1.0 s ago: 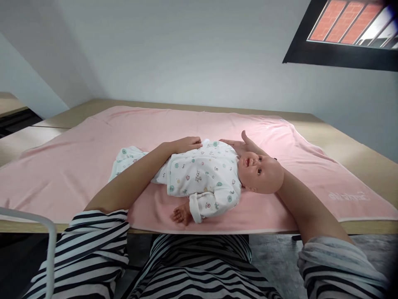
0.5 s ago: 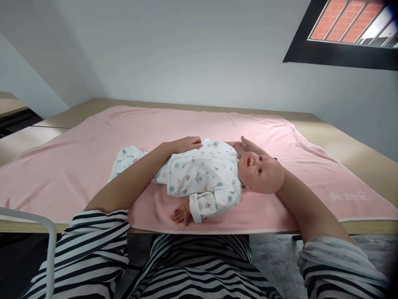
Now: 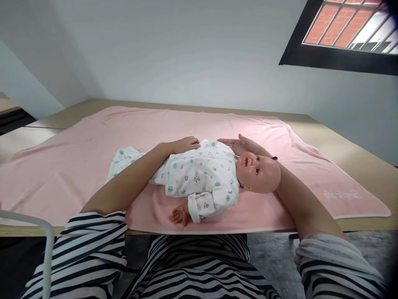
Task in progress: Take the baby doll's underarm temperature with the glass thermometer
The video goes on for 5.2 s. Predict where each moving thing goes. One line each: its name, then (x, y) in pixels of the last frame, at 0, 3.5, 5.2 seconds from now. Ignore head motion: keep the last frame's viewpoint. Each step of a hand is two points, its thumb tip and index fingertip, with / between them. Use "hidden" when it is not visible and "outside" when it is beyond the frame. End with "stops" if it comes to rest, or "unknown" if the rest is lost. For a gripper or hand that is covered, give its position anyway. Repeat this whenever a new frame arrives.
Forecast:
white patterned baby shirt: (202, 176) (201, 180) (199, 188)
left hand: (202, 146)/(199, 149) (173, 160)/(179, 149) (170, 125)/(173, 118)
right hand: (238, 134)/(220, 145) (236, 160)/(226, 148) unknown

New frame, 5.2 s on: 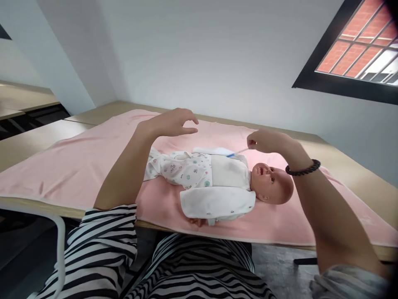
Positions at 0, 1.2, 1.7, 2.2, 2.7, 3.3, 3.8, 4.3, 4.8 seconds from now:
glass thermometer with blue end: hidden (271, 92) (276, 94) (276, 95) (279, 93) (279, 94) (278, 97) (277, 98) (275, 99)
left hand: (198, 132)/(198, 126) (231, 91)/(235, 85) (238, 90)/(240, 89) (246, 93)/(242, 93) (245, 94)/(243, 87) (248, 98)/(247, 90) (250, 99)/(246, 92) (249, 99)/(246, 95) (245, 96)/(245, 97)

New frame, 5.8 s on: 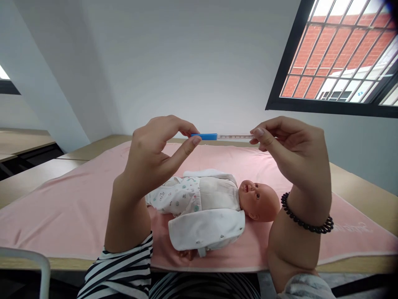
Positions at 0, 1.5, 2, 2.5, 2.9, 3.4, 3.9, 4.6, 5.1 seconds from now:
glass thermometer with blue end: (225, 137) (223, 136) (223, 136) (222, 135) (219, 140) (220, 142) (256, 146) (250, 174) (249, 175)
left hand: (198, 137)/(201, 140) (198, 137)/(202, 135) (199, 139)/(202, 135) (196, 139)/(204, 136) (204, 147)/(208, 144) (199, 144)/(207, 145) (205, 150)/(205, 150) (192, 174)/(190, 173) (189, 165)/(190, 163)
right hand: (256, 133)/(254, 138) (253, 134)/(255, 137) (251, 135)/(253, 137) (250, 136)/(251, 136) (247, 135)/(247, 138) (246, 134)/(247, 144) (272, 147)/(269, 146) (258, 177)/(257, 177) (229, 175)/(225, 167)

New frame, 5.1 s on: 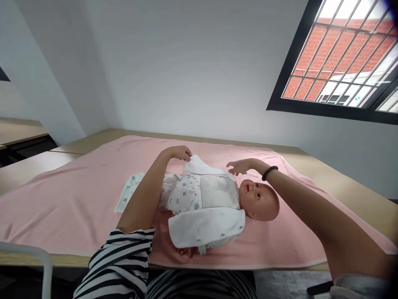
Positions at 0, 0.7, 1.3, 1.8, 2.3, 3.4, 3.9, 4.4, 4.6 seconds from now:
left hand: (189, 162)/(190, 161) (178, 171)/(178, 167) (193, 197)/(194, 186) (200, 215)/(192, 196) (189, 185)/(186, 182) unknown
right hand: (230, 173)/(225, 166) (235, 182)/(225, 185) (207, 246)/(208, 236) (205, 201)/(213, 210) (237, 192)/(232, 190) (229, 183)/(227, 186) stops

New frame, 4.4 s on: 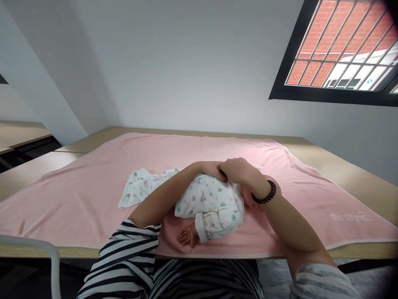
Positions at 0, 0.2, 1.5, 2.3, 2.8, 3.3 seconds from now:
left hand: (227, 186)/(232, 180) (227, 187)/(233, 181) (211, 177)/(218, 180) (212, 182)/(217, 183) (216, 183)/(217, 186) (212, 187)/(214, 186)
right hand: (229, 175)/(228, 178) (229, 175)/(228, 178) (226, 181)/(222, 182) (226, 192)/(222, 192) (225, 196)/(222, 192) (225, 199)/(226, 193)

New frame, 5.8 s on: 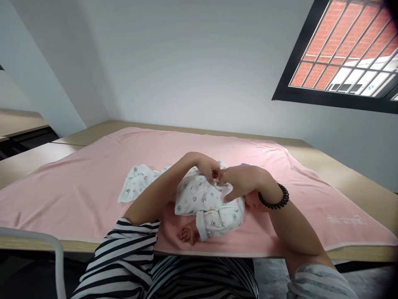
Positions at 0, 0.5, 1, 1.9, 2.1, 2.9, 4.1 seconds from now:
left hand: (212, 186)/(216, 186) (211, 185)/(216, 185) (197, 175)/(202, 176) (197, 179)/(200, 180) (196, 179)/(200, 180) (196, 181)/(197, 178) (198, 180)/(195, 175)

